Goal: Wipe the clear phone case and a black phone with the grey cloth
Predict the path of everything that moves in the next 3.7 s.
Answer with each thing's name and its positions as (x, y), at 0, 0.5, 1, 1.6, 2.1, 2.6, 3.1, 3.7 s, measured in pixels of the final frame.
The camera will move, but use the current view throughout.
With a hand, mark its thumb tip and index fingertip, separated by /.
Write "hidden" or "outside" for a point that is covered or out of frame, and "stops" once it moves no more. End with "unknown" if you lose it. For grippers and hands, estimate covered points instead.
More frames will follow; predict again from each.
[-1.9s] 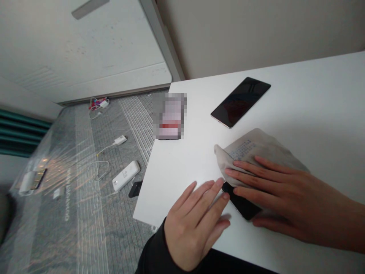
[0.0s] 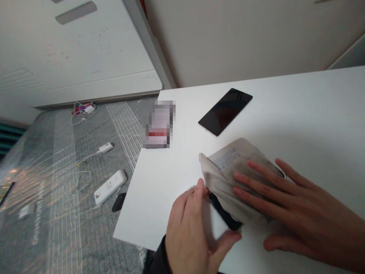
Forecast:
grey cloth: (242, 179) (243, 188) (244, 199) (244, 199) (244, 199) (243, 197) (240, 198) (237, 200)
left hand: (237, 228)/(201, 180) (242, 238)/(207, 186) (222, 258)/(212, 204) (228, 170)/(244, 156) (270, 52)/(250, 60) (244, 225)/(257, 197) unknown
right hand: (258, 242)/(235, 194) (266, 237)/(234, 229) (278, 206)/(263, 190) (277, 176)/(254, 142) (281, 179)/(254, 147) (276, 189)/(248, 147) (285, 174)/(255, 147) (278, 191)/(247, 142)

